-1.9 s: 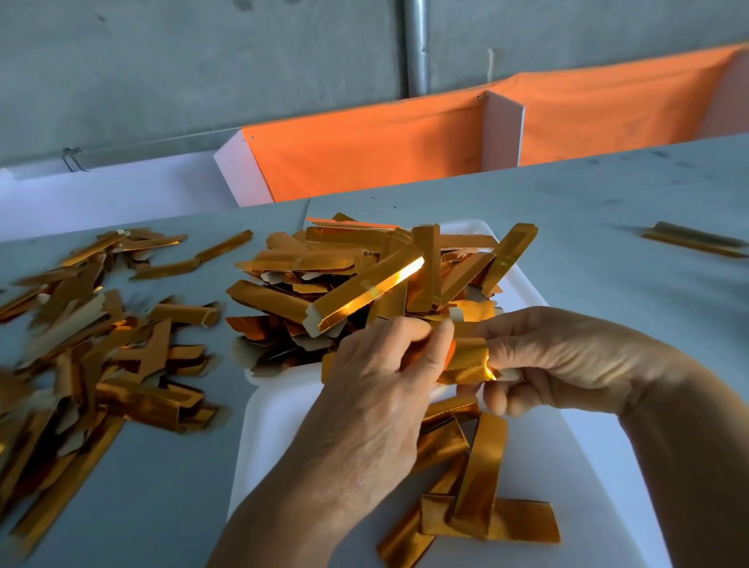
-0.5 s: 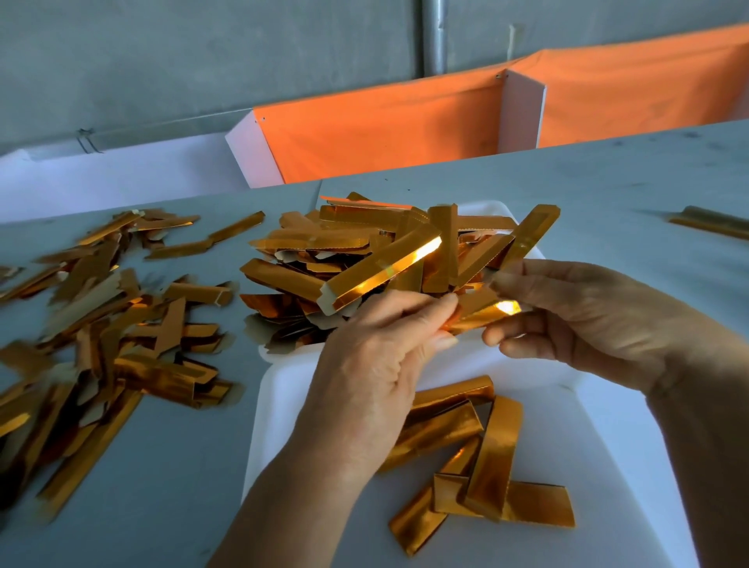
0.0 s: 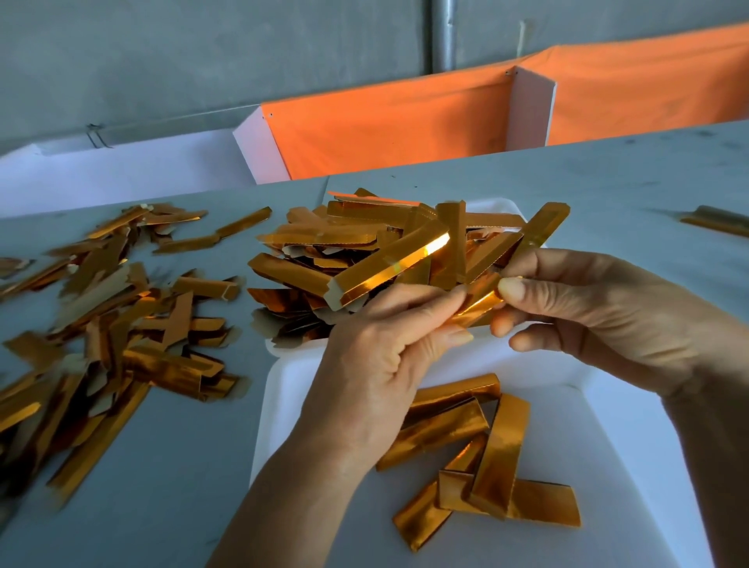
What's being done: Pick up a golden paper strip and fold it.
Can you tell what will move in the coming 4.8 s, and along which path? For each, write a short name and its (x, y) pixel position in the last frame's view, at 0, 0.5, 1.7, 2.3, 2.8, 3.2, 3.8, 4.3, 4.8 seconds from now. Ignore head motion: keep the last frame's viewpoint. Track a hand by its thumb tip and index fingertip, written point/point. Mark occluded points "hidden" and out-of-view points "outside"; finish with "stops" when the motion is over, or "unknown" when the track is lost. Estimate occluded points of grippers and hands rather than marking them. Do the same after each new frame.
golden paper strip: (470, 307) (472, 302) (448, 310) (453, 319) (451, 314) (446, 317) (453, 326) stops
left hand: (459, 324)/(465, 277) (451, 322)/(456, 283) (467, 324)/(462, 290) (474, 337)/(473, 298) (471, 332)/(471, 295) (463, 335)/(463, 302) (466, 343)/(466, 309) (465, 343)/(463, 310) (460, 337)/(467, 304)
right hand: (518, 293)/(494, 300) (511, 278)/(502, 298) (488, 284)/(478, 286) (493, 304)/(489, 303) (486, 323)/(496, 303) (501, 296)/(480, 296) (497, 318)/(483, 309) (493, 318)/(480, 310) (500, 301)/(475, 299)

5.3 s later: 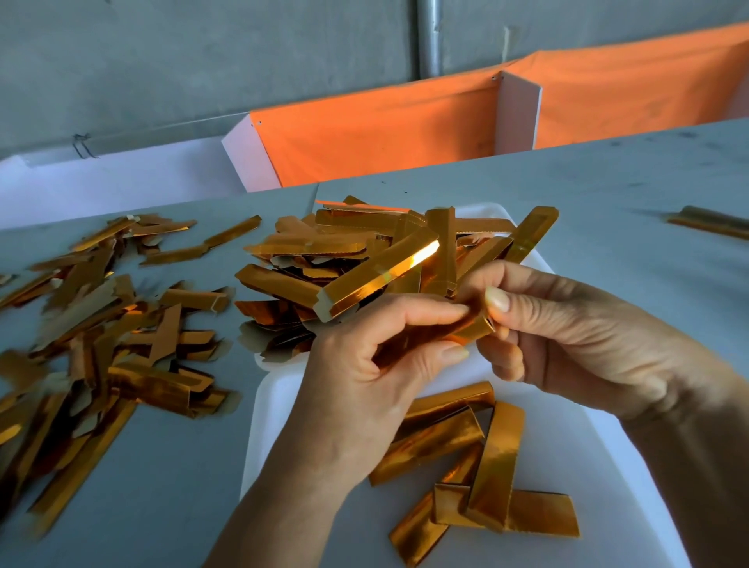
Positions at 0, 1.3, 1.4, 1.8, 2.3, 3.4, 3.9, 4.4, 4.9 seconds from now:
golden paper strip: (378, 274) (439, 321) (445, 322) (434, 319) (451, 329) (447, 331) (452, 328) (448, 327) (452, 339)
left hand: (471, 347)/(473, 304) (425, 320)/(441, 271) (429, 322)/(447, 278) (424, 320)/(428, 268) (441, 329)/(442, 259) (471, 345)/(441, 255) (470, 345)/(451, 266) (472, 346)/(450, 275) (456, 336)/(450, 293)
right hand: (505, 306)/(466, 300) (431, 371)/(408, 340) (450, 339)/(433, 330) (444, 293)/(449, 282) (452, 307)/(460, 295) (442, 302)/(426, 311) (464, 305)/(431, 322) (459, 299)/(436, 317) (453, 312)/(434, 320)

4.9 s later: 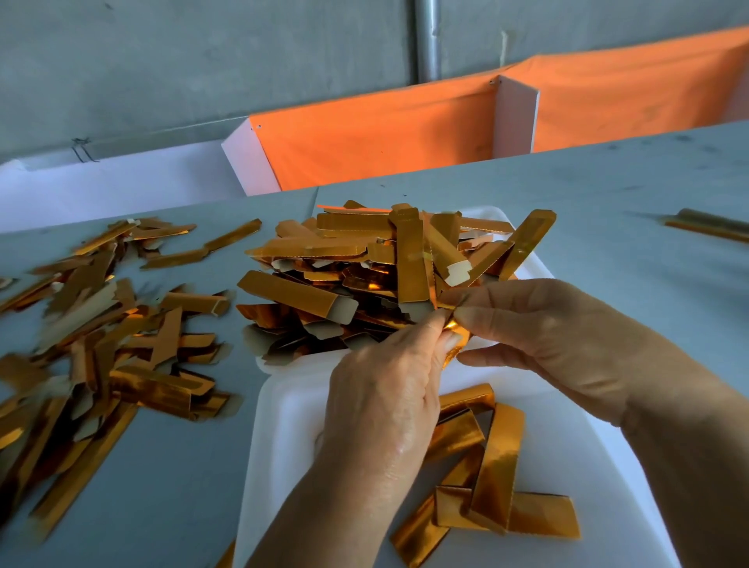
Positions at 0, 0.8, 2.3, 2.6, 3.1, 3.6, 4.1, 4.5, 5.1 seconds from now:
left hand: (456, 339)/(450, 296) (497, 371)/(449, 312) (476, 367)/(472, 293) (482, 374)/(477, 311) (483, 369)/(462, 323) (489, 371)/(464, 331) (480, 372)/(468, 334) (485, 375)/(476, 329) (494, 379)/(461, 319)
right hand: (453, 315)/(435, 323) (453, 309)/(449, 312) (492, 341)/(479, 309) (456, 339)/(480, 332) (478, 325)/(475, 317) (487, 334)/(483, 325) (470, 336)/(473, 328) (470, 335)/(479, 331) (462, 326)/(448, 335)

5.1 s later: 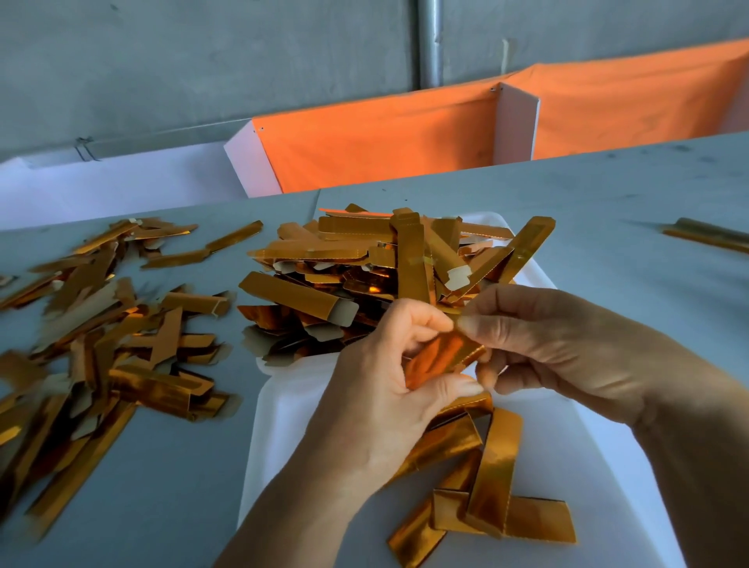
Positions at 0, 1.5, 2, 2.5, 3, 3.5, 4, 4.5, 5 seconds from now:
golden paper strip: (442, 355) (448, 471) stops
golden paper strip: (411, 259) (432, 295) (434, 312) (436, 329) (439, 331) (444, 330) (451, 335) (453, 377) (438, 336)
left hand: (493, 384)/(461, 323) (380, 285)/(372, 256) (459, 336)/(422, 259) (458, 342)/(435, 277) (462, 339)/(435, 263) (469, 347)/(450, 276) (458, 338)/(459, 297) (459, 342)/(466, 350) (470, 355)/(455, 305)
right hand: (462, 331)/(448, 339) (485, 279)/(471, 260) (451, 273)/(460, 269) (449, 308)/(449, 308) (450, 310)/(433, 317) (461, 314)/(439, 319) (465, 311)/(441, 319) (471, 310)/(464, 316) (483, 282)/(452, 301)

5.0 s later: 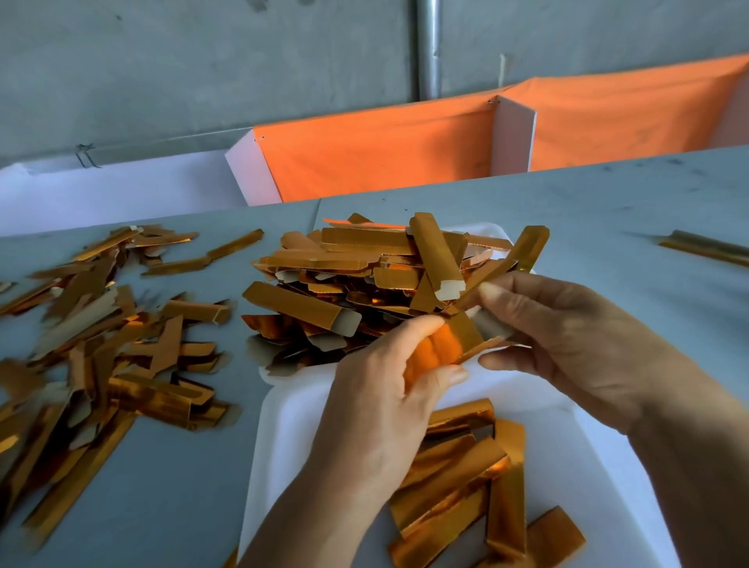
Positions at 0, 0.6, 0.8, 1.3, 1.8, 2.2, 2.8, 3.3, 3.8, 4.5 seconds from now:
golden paper strip: (442, 348) (448, 353) (450, 360) (445, 354) (442, 359) (445, 366) stops
left hand: (473, 366)/(457, 316) (486, 387)/(482, 326) (482, 386)/(474, 325) (468, 385)/(466, 328) (474, 393)/(466, 326) (482, 393)/(468, 334) (476, 392)/(470, 337) (476, 393)/(466, 334) (473, 395)/(470, 331) (476, 390)/(474, 326)
right hand: (486, 294)/(455, 313) (490, 324)/(484, 321) (498, 343)/(486, 339) (499, 347)/(483, 332) (486, 326)/(473, 334) (483, 348)/(490, 349) (484, 356)/(483, 347) (483, 354)/(483, 343) (485, 344)/(485, 343) (482, 348)/(482, 341)

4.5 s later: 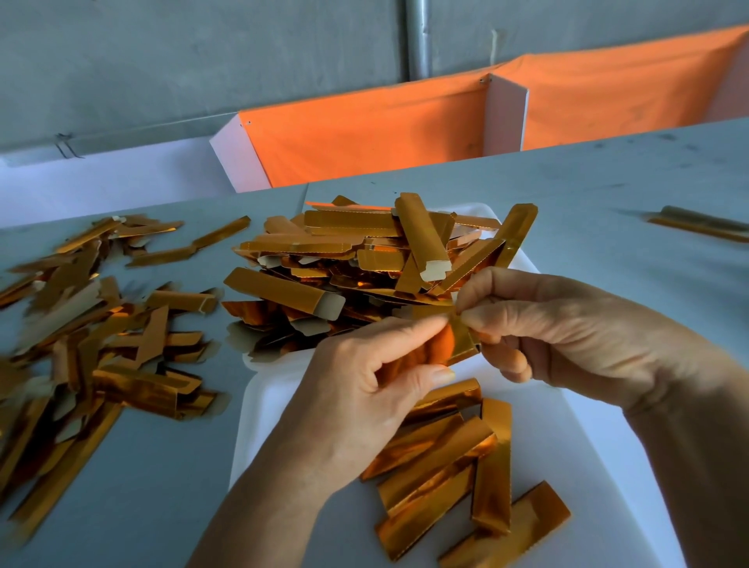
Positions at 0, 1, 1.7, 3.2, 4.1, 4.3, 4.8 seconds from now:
golden paper strip: (431, 347) (444, 345) (412, 341) (427, 335) (431, 322) (431, 332) (432, 331)
left hand: (457, 369)/(456, 305) (430, 351)/(465, 289) (419, 336)/(442, 283) (462, 361)/(455, 305) (449, 340)/(446, 273) (450, 353)/(450, 284) (450, 352)/(448, 285)
right hand: (462, 326)/(462, 319) (457, 344)/(421, 336) (448, 295)/(440, 301) (468, 306)/(456, 299) (452, 313)/(465, 305) (447, 325)/(458, 319) (453, 317)/(446, 310)

